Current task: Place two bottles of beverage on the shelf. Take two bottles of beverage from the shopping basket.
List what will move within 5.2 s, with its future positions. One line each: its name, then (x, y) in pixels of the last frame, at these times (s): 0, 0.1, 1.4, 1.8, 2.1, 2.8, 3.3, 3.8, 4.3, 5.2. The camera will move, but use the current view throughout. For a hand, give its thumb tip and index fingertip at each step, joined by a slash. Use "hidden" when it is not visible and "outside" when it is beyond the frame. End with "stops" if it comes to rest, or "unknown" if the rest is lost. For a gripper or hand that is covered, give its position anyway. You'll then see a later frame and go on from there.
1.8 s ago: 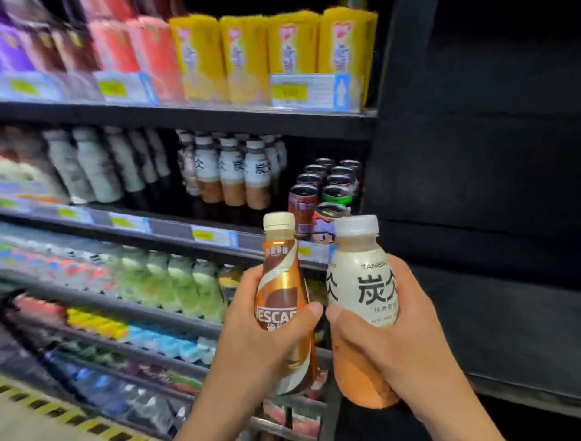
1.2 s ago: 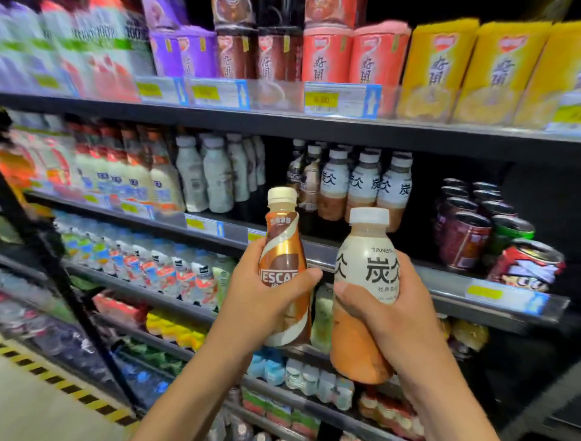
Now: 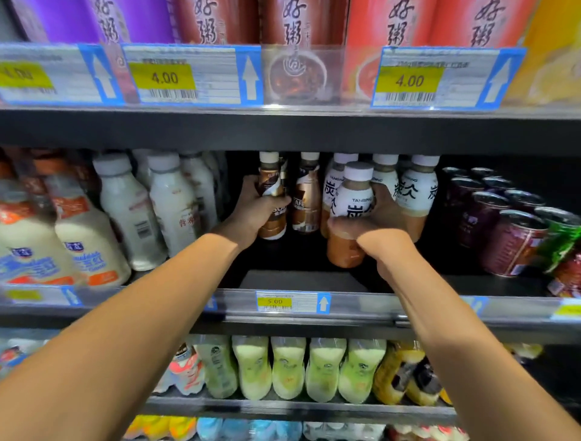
brown Nescafe coffee bottle: (271, 195) (272, 193) (278, 186) stops
left hand: (291, 203)/(268, 184) (292, 201)/(269, 182) (304, 234)/(297, 235) (564, 401)/(501, 368) outside outside outside outside outside outside
right hand: (321, 220)/(350, 193) (324, 220)/(354, 191) (368, 224)/(383, 223) (570, 386)/(574, 398) outside outside outside outside outside outside

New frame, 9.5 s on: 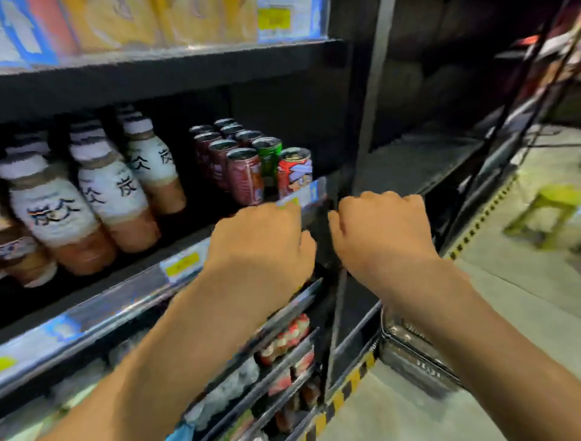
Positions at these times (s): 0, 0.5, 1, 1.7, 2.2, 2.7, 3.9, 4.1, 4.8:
brown Nescafe coffee bottle: hidden hidden hidden (399, 334) (395, 339) (410, 337) (509, 172) (468, 161) (226, 379)
white and orange Tanbing bottle: hidden (443, 365) (443, 365) (439, 363) (436, 368) (442, 357) (557, 162) (520, 147) (334, 312)
left hand: (314, 219)/(295, 218) (480, 254)/(468, 253) (472, 279)/(463, 279) (407, 340)/(393, 334) (404, 340)/(391, 340) (419, 339)/(410, 336) (527, 163)/(511, 168) (487, 148)/(464, 157) (255, 325)/(221, 328)
right hand: (333, 207)/(343, 220) (545, 273)/(552, 278) (518, 296)/(520, 294) (432, 362)/(438, 371) (430, 359)/(440, 374) (436, 343)/(437, 362) (538, 156)/(527, 170) (499, 145)/(482, 157) (279, 311)/(262, 292)

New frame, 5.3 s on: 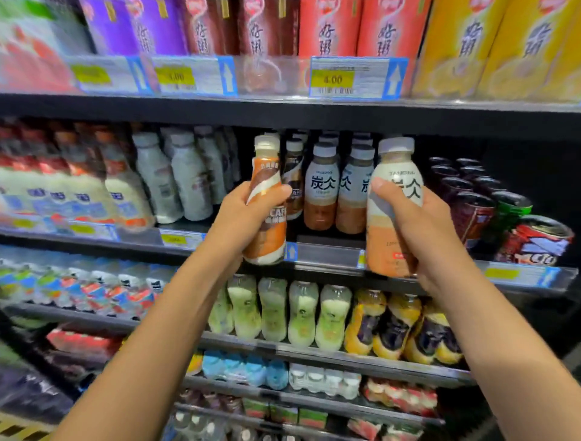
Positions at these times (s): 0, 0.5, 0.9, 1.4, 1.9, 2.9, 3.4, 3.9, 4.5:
brown Nescafe coffee bottle: (266, 200) (267, 179) (266, 181) (267, 178) (266, 178) hidden hidden hidden hidden
white and orange Tanbing bottle: (394, 207) (393, 187) (391, 195) stops
left hand: (290, 187)/(281, 192) (282, 168)/(272, 168) (282, 180)/(274, 173) (284, 174)/(266, 169) (285, 173)/(274, 172) outside outside outside outside
right hand: (373, 179)/(376, 190) (378, 160)/(390, 168) (372, 179)/(392, 178) (375, 179)/(396, 175) (374, 173)/(402, 172) outside outside outside outside

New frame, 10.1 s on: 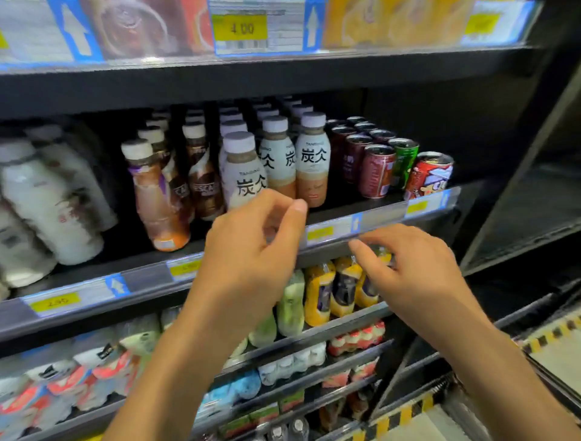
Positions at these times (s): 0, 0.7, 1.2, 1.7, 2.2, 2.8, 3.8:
purple Nescafe coffee bottle: hidden (467, 385) (467, 385) (467, 386) (479, 395) outside (559, 269)
left hand: (303, 199)/(310, 219) outside (548, 389)/(537, 382) (477, 400)/(464, 386) (490, 404)/(479, 395) outside outside/(553, 241)
right hand: (351, 242)/(353, 245) outside outside outside outside outside outside

